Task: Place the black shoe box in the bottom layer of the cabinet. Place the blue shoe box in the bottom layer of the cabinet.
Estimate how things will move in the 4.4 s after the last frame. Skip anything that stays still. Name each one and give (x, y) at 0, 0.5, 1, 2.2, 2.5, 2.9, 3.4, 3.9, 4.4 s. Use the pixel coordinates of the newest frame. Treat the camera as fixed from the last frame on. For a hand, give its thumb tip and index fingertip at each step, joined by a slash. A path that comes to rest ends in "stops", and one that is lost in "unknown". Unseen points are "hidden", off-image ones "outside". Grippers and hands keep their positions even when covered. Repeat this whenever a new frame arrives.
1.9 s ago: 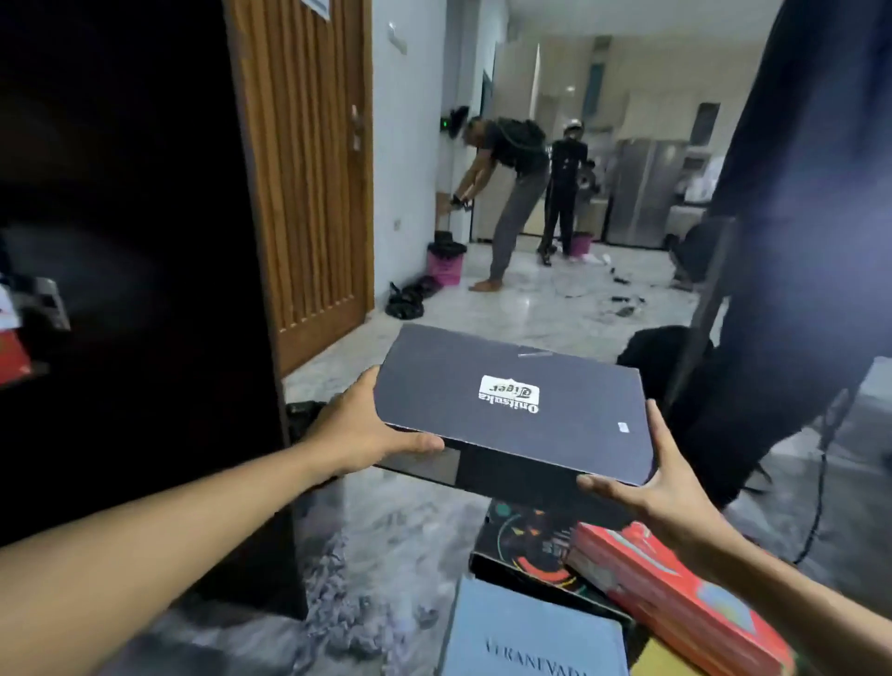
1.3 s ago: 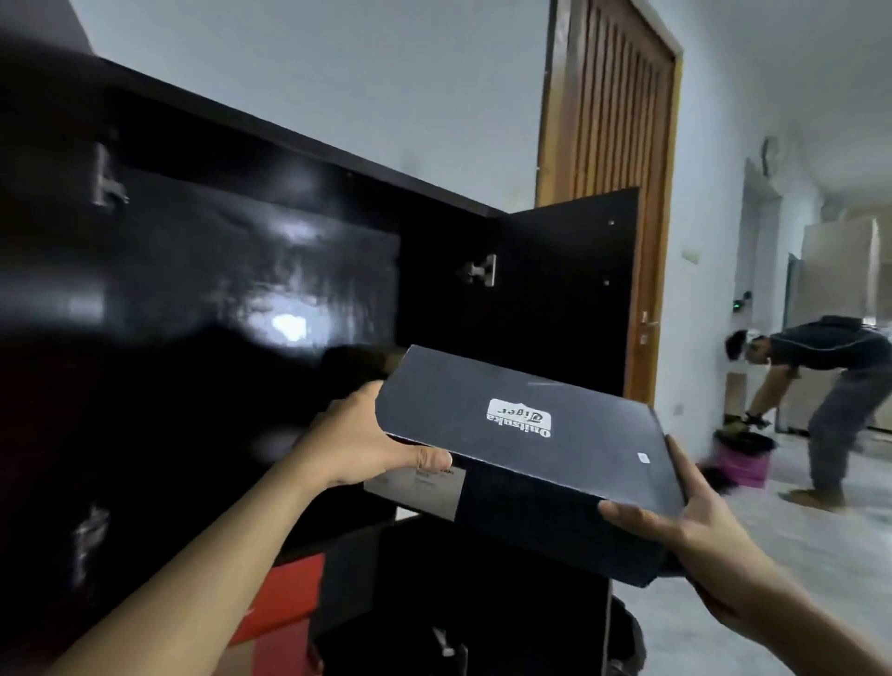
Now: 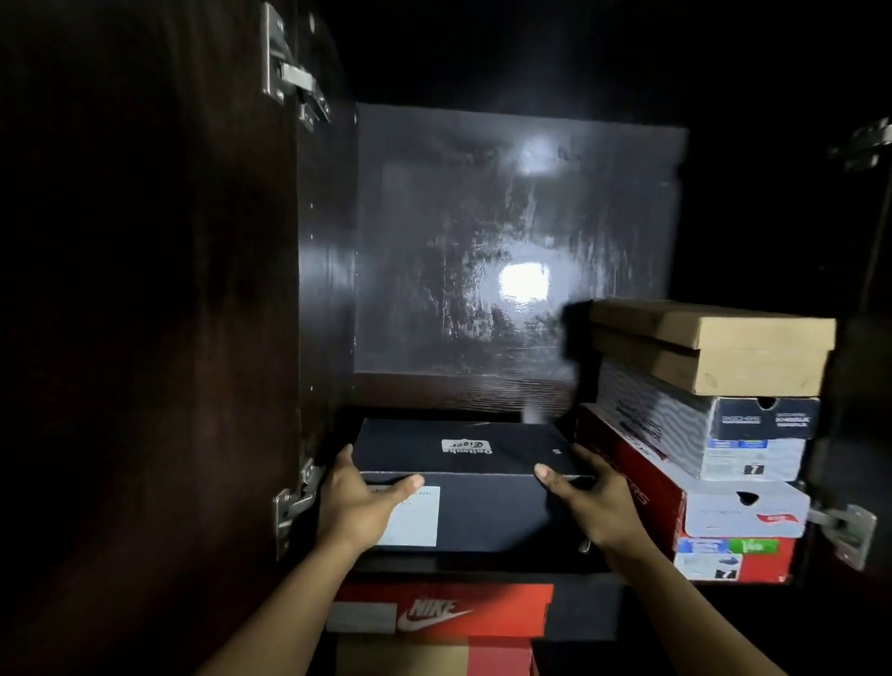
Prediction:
black Onitsuka Tiger shoe box: (467, 482) (445, 451) (443, 449) hidden hidden hidden hidden (431, 500) (431, 500)
left hand: (419, 486)/(374, 457) (403, 444)/(339, 429) (404, 446)/(336, 434) unknown
right hand: (541, 472)/(564, 442) (507, 444)/(533, 427) (502, 440)/(530, 430) unknown

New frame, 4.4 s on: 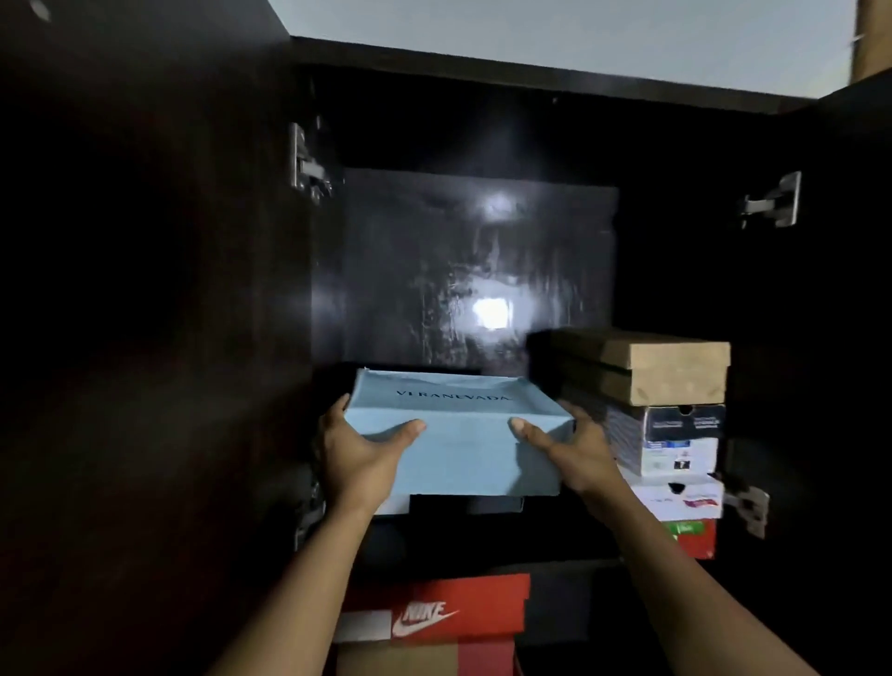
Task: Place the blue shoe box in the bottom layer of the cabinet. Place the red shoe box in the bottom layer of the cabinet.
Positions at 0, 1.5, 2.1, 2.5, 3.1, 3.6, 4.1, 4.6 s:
light blue Veranevada shoe box: (456, 432) (421, 428) stops
red Skechers GoWalk shoe box: hidden hidden hidden hidden hidden hidden outside (512, 348)
left hand: (429, 419)/(361, 395) (476, 449)/(429, 401) unknown
right hand: (512, 423)/(537, 407) (530, 450)/(583, 404) unknown

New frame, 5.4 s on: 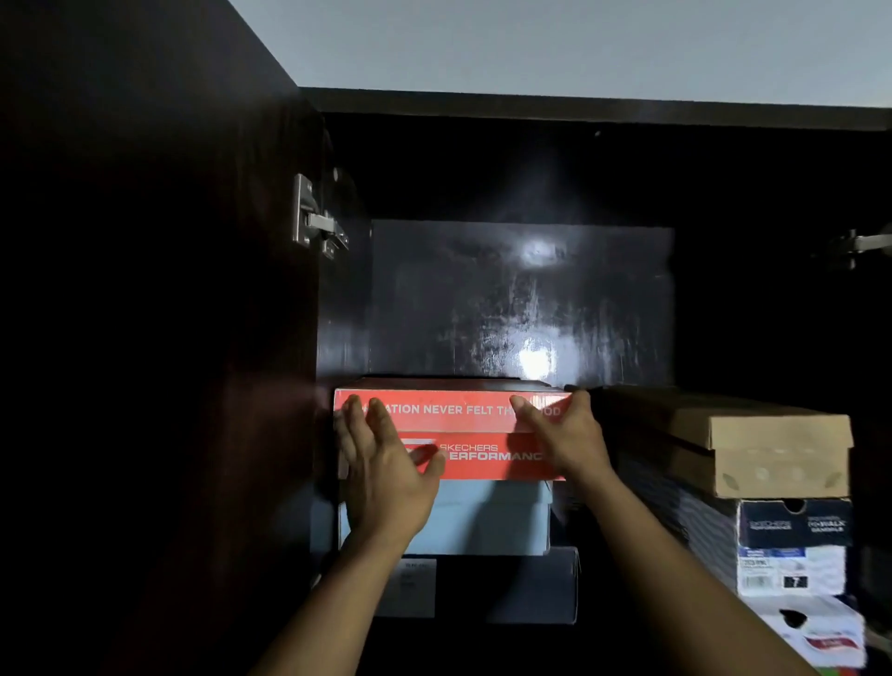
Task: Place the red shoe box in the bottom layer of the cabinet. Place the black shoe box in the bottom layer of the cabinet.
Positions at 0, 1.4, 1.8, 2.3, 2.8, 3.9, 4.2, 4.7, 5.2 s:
black Foamies shoe box: hidden hidden hidden hidden hidden hidden hidden (703, 319) (477, 351)

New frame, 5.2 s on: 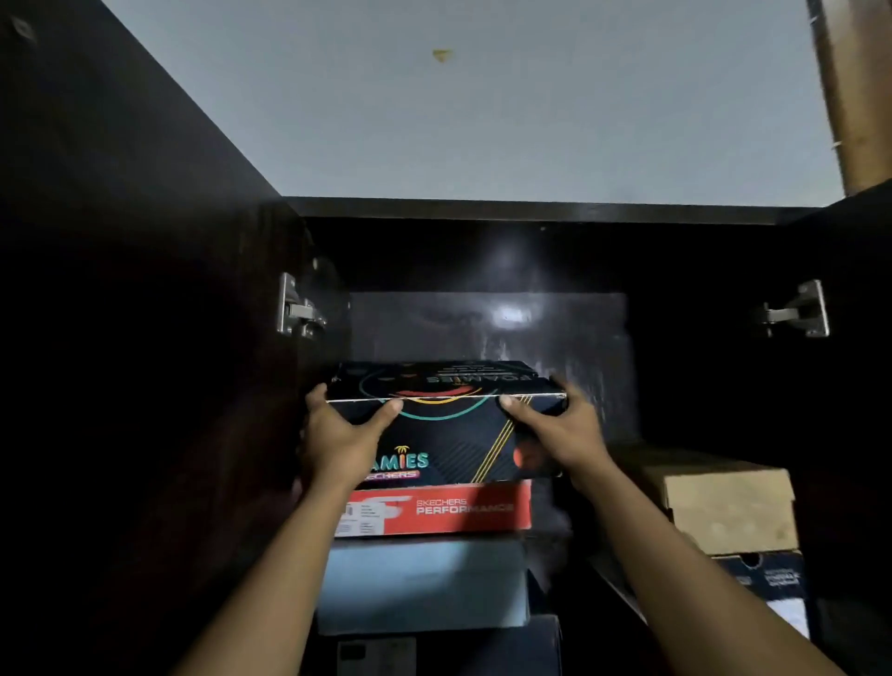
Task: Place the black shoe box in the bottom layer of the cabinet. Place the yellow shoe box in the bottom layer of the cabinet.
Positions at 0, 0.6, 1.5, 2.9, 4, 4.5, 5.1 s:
left hand: (396, 400)/(323, 379) (395, 415)/(347, 384) (567, 457)/(531, 420) unknown
right hand: (499, 403)/(527, 388) (480, 398)/(511, 384) (631, 429)/(679, 376) unknown

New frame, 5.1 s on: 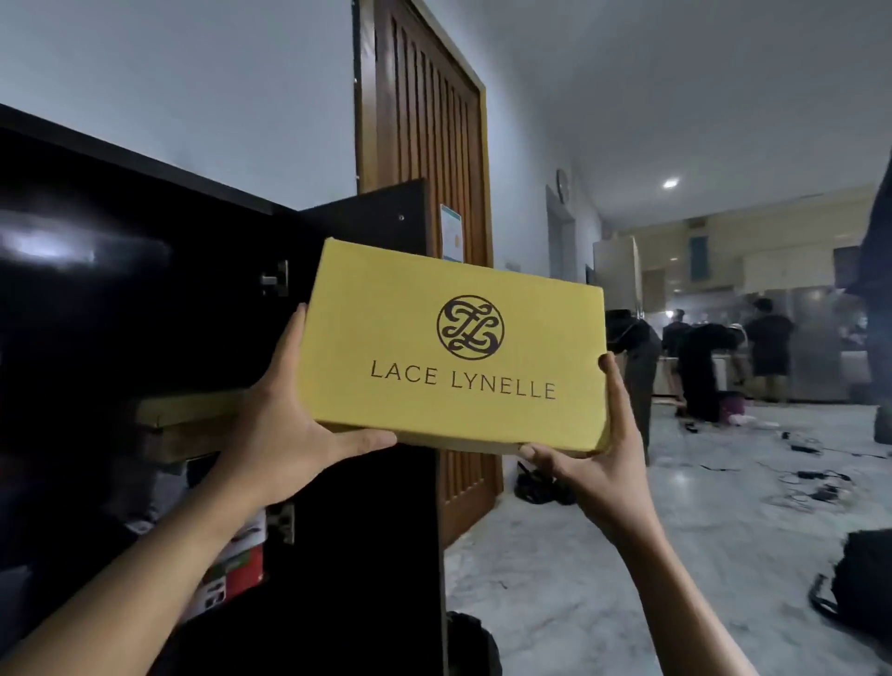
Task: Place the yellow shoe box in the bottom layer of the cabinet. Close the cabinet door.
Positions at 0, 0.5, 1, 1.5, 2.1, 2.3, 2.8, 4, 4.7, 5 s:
yellow Lace Lynelle shoe box: (457, 351) outside outside outside outside outside outside outside outside hidden
left hand: (392, 447)/(308, 299) outside outside outside outside outside outside unknown
right hand: (523, 457)/(601, 346) (166, 389)/(256, 284) outside/(3, 245) outside outside outside outside unknown

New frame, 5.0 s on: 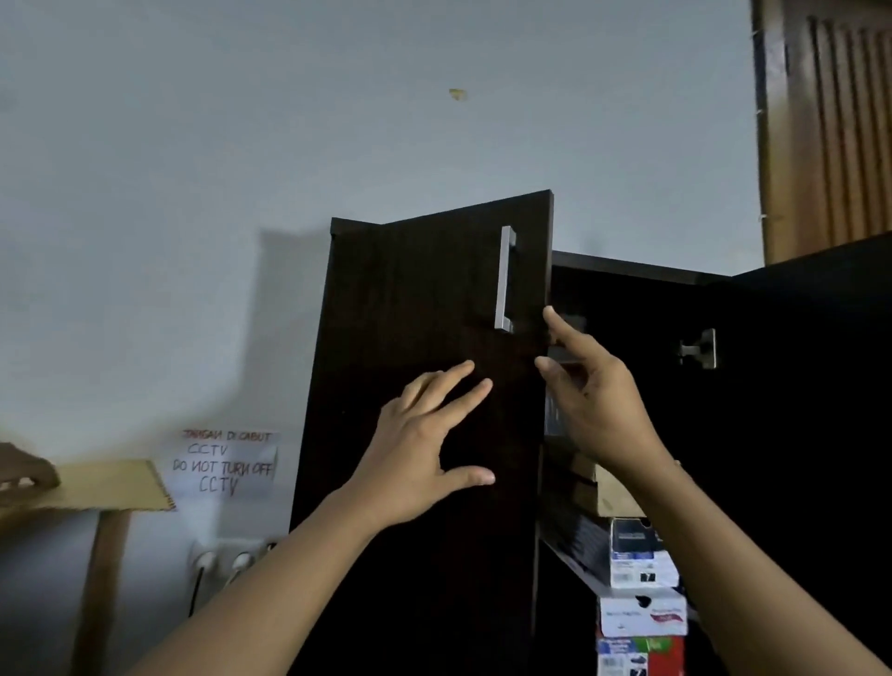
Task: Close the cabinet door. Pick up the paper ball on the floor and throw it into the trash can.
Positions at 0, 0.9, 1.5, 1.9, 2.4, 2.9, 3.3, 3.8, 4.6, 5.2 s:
dark wooden cabinet door: (425, 453) (409, 436) (427, 441) (427, 441) (427, 441) (427, 441) (427, 441) (427, 441) hidden hidden
dark wooden cabinet door: (808, 467) (808, 467) (808, 467) (826, 492) (678, 469) (618, 474) (612, 479) (606, 557) stops
left hand: (496, 471)/(489, 375) (473, 484)/(480, 416) outside outside (693, 506)/(664, 371) (557, 458)/(542, 386) (540, 462)/(538, 407) (723, 634)/(695, 555) outside outside
right hand: (542, 362)/(547, 306) (513, 475)/(518, 416) outside outside (681, 441)/(686, 392) (579, 498)/(607, 432) (581, 507)/(596, 441) (841, 675)/(835, 592) outside unknown

